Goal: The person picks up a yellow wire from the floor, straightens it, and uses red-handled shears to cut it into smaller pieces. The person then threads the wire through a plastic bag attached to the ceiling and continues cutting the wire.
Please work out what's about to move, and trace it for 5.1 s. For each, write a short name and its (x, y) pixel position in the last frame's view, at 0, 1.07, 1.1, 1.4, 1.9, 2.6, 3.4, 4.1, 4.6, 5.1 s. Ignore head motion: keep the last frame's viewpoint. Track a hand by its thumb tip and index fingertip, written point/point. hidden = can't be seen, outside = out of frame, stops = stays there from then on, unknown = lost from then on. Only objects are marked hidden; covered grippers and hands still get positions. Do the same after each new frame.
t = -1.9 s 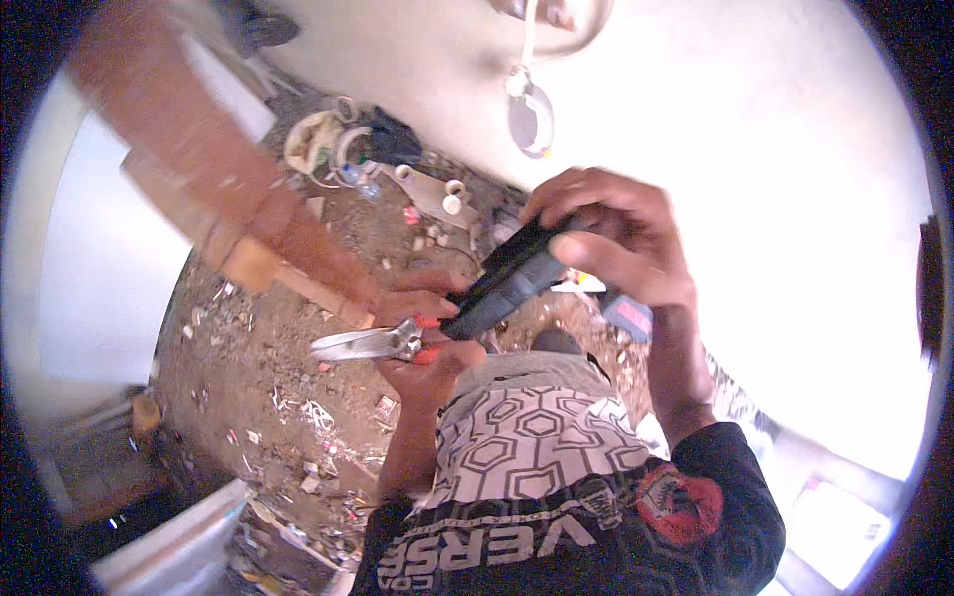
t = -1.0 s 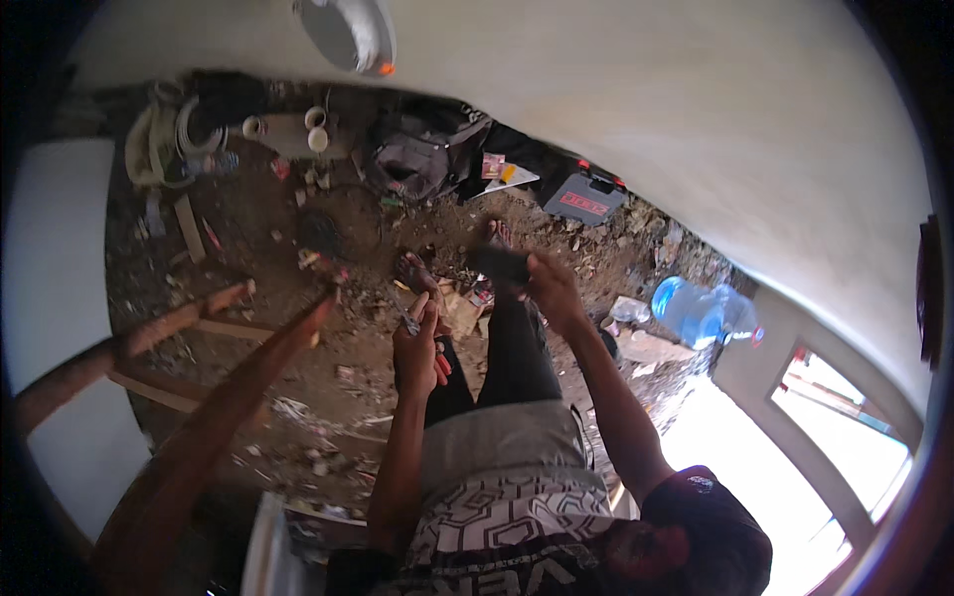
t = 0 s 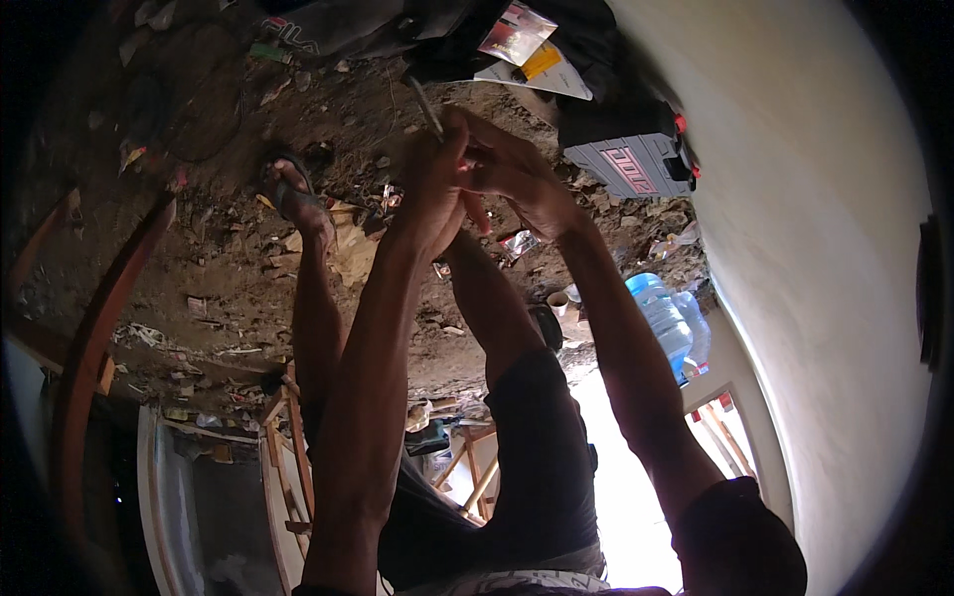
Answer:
red-handled shears: (443, 139) (499, 125) (500, 123) (507, 128) (493, 116) (498, 117) (496, 115) (503, 114) (518, 126) (516, 123)
yellow wire: hidden hidden hidden hidden hidden hidden hidden (444, 91) (432, 123) (371, 167)
left hand: (452, 123)/(483, 138) (456, 56)/(444, 47) (453, 56)/(443, 45) (454, 47)/(435, 47) (458, 58)/(455, 49) (473, 66)/(459, 67) (476, 52)/(462, 52) (438, 59)/(437, 61) (428, 56)/(416, 62) (358, 116)/(345, 128)
right hand: (471, 175)/(453, 113) (519, 80)/(509, 101) (521, 77)/(510, 96) (533, 76)/(504, 91) (538, 80)/(505, 85) (538, 83)/(509, 83) (546, 83)/(511, 83) (553, 74)/(529, 57) (563, 84)/(537, 64) (561, 79)/(532, 68)

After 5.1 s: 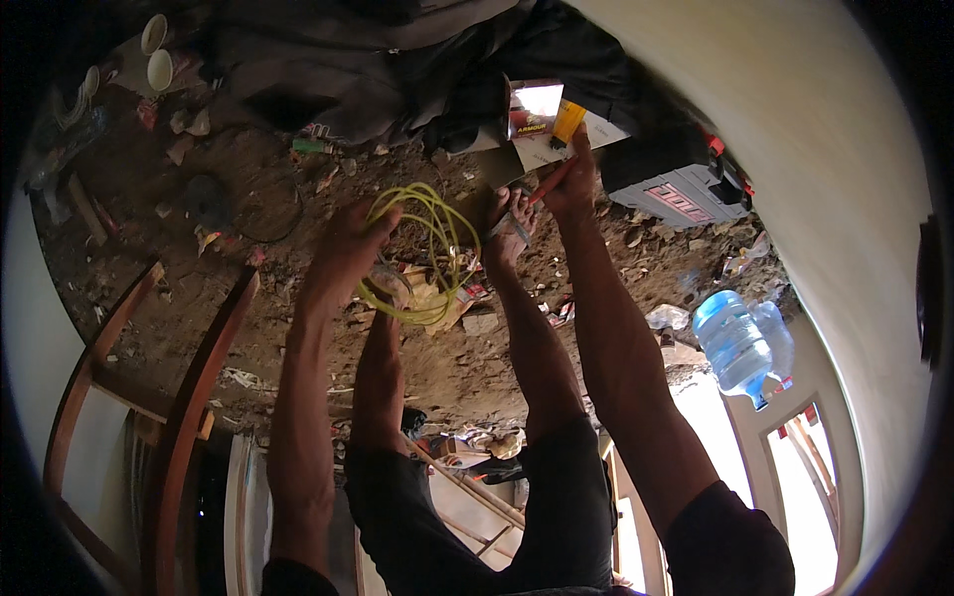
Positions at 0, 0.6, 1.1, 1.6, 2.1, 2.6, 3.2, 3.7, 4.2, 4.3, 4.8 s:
red-handled shears: (555, 179) (565, 444) outside outside outside outside outside hidden hidden hidden outside
yellow wire: (420, 253) (467, 490) outside outside outside outside outside outside outside outside outside
left hand: (399, 212)/(394, 220) (410, 530)/(405, 479) outside outside outside (220, 576)/(210, 571) outside outside (232, 552)/(226, 550) (236, 553)/(230, 551) outside
right hand: (588, 126)/(559, 119) (522, 412)/(510, 415) outside outside outside outside outside unknown

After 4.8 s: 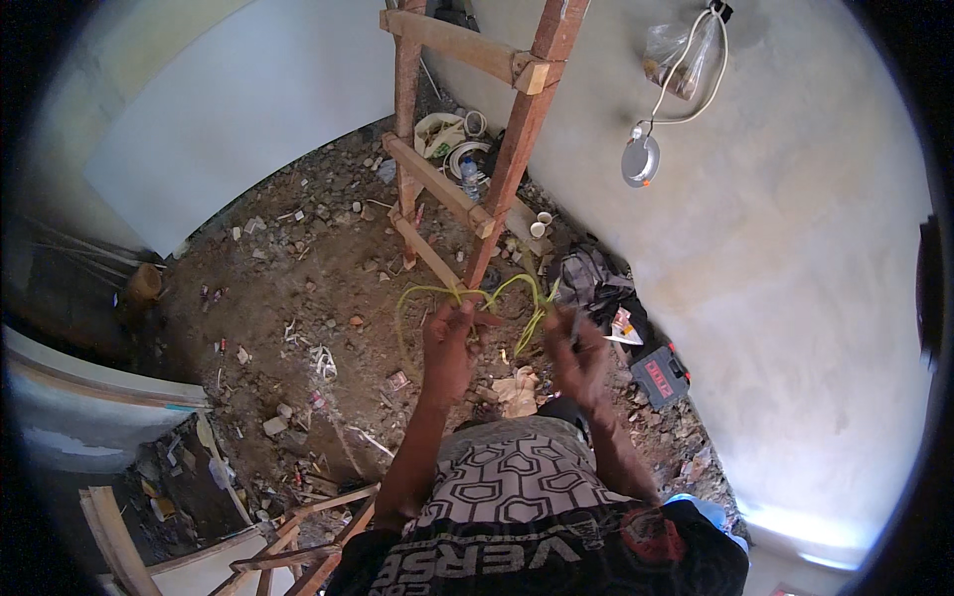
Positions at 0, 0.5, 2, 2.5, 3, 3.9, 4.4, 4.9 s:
red-handled shears: (574, 331) (547, 353) (532, 289) (495, 335) (517, 347) (561, 311) (523, 256) (516, 275)
yellow wire: (499, 298) (482, 288) (472, 300) (494, 287) (433, 313) (449, 337) (483, 344) (487, 333)
left hand: (467, 304)/(480, 302) (465, 300)/(486, 302) (475, 298)/(489, 312) (396, 264)/(407, 269) (350, 245)/(363, 228) (442, 271)/(457, 284) (481, 274)/(490, 292) (404, 248)/(428, 237)
right hand: (548, 332)/(547, 321) (521, 349)/(514, 340) (501, 293)/(496, 291) (470, 339)/(459, 338) (494, 347)/(493, 359) (533, 306)/(538, 313) (485, 271)/(492, 275) (485, 285)/(484, 286)

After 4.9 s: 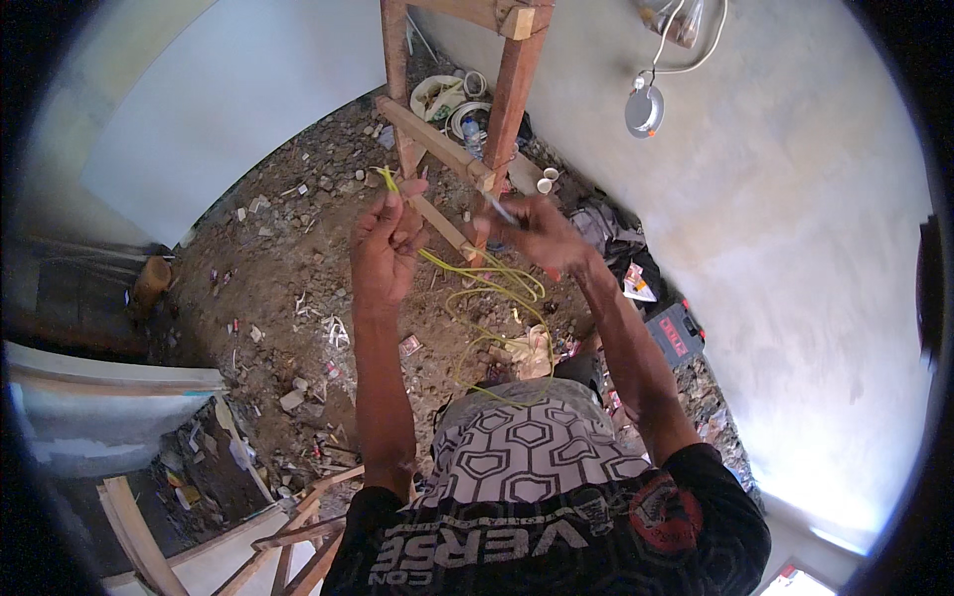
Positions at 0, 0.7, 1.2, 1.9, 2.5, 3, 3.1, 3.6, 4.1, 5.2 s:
red-handled shears: (514, 222) (541, 251) (528, 245) (566, 198) (549, 233) (536, 255) (543, 249) (529, 287) (546, 288) (532, 297)
yellow wire: (484, 283) (469, 270) (496, 214) (472, 308) (513, 268) (484, 250) (485, 247) (501, 271) (506, 251) (515, 264)
left hand: (393, 199)/(418, 187) (385, 210)/(405, 196) (431, 216)/(440, 208) (476, 223)/(476, 247) (432, 167)/(430, 188) (403, 193)/(412, 201) (401, 200)/(412, 211) (395, 194)/(419, 210) (440, 197)/(452, 188) (382, 221)/(404, 211)
right hand: (481, 233)/(481, 235) (508, 256)/(508, 257) (489, 244)/(497, 265) (566, 209)/(558, 174) (522, 238)/(528, 245) (505, 258)/(500, 259) (517, 256)/(514, 253) (502, 277)/(507, 296) (519, 281)/(521, 295) (513, 287)/(520, 280)

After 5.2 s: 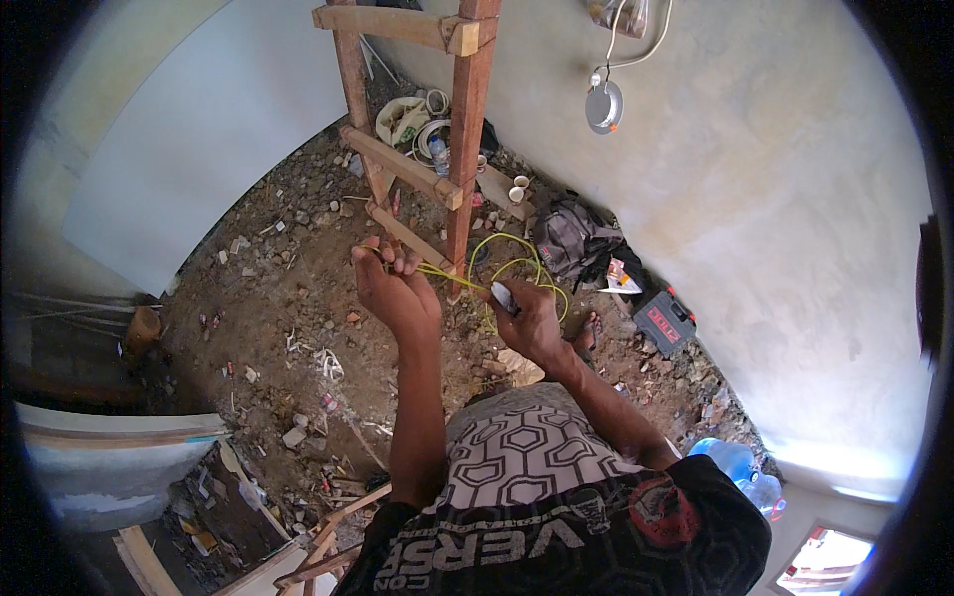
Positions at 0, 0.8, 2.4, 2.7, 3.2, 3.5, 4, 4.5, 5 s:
red-handled shears: (510, 305) (521, 310) (561, 258) (539, 276) (563, 273) (555, 298) (556, 297) (573, 236) (631, 251)
yellow wire: (489, 276) (466, 290) (495, 253) (481, 262) (503, 266) (499, 286) (508, 316) (514, 277) (508, 293)
left hand: (355, 250)/(375, 239) (396, 232)/(404, 215) (431, 231)/(442, 227) (448, 231)/(450, 224) (452, 251)/(460, 235) (421, 238)/(429, 217) (490, 286)/(498, 269) (523, 388)/(526, 356) (436, 297)/(408, 294)
right hand: (490, 298)/(496, 290) (490, 307)/(491, 318) (526, 251)/(524, 253) (510, 263)/(513, 275) (526, 272)/(524, 276) (523, 308)/(519, 308) (523, 299)/(517, 292) (546, 205)/(537, 197) (609, 210)/(592, 202)

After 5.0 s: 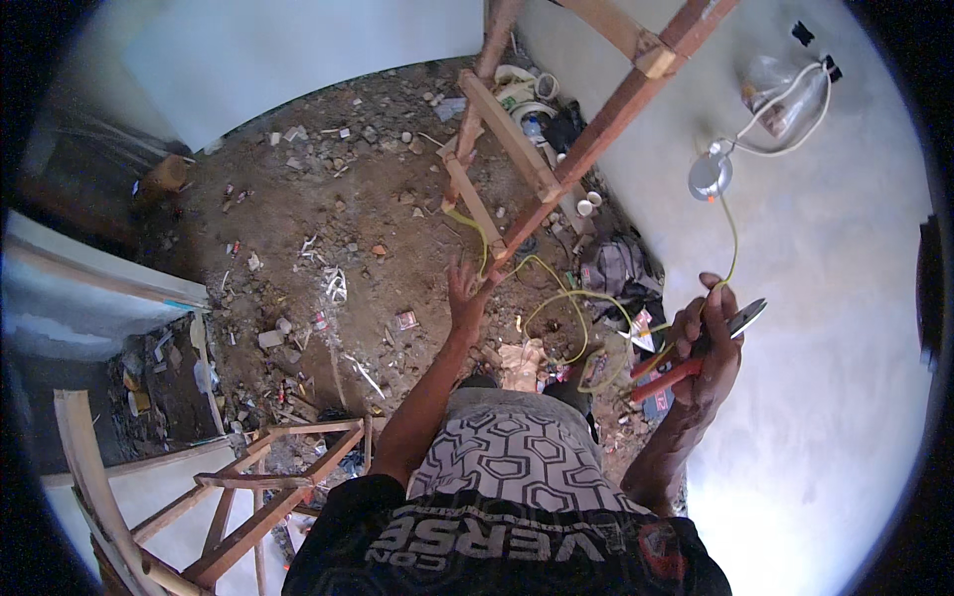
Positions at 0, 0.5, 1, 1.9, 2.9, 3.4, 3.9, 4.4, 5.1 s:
red-handled shears: (717, 335) (620, 336) (576, 354) (556, 353) (622, 311) (626, 287) (631, 255) (571, 327) (675, 350)
yellow wire: (574, 310) (537, 333) (543, 328) (506, 298) (524, 369) (554, 303) (557, 284) (576, 295) (673, 304)
left hand: (491, 275)/(460, 258) (516, 275)/(512, 245) (499, 245)/(518, 249) (477, 217)/(502, 210) (553, 308)/(570, 315) (556, 311)/(565, 297) (555, 275)/(567, 285) (506, 183)/(522, 182) (697, 232)/(694, 239)
right hand: (718, 292)/(705, 275) (601, 301)/(593, 291) (567, 315)/(565, 311) (536, 343)/(533, 339) (574, 313)/(572, 302) (590, 261)/(595, 259) (597, 224)/(586, 222) (552, 304)/(527, 310) (663, 333)/(651, 336)

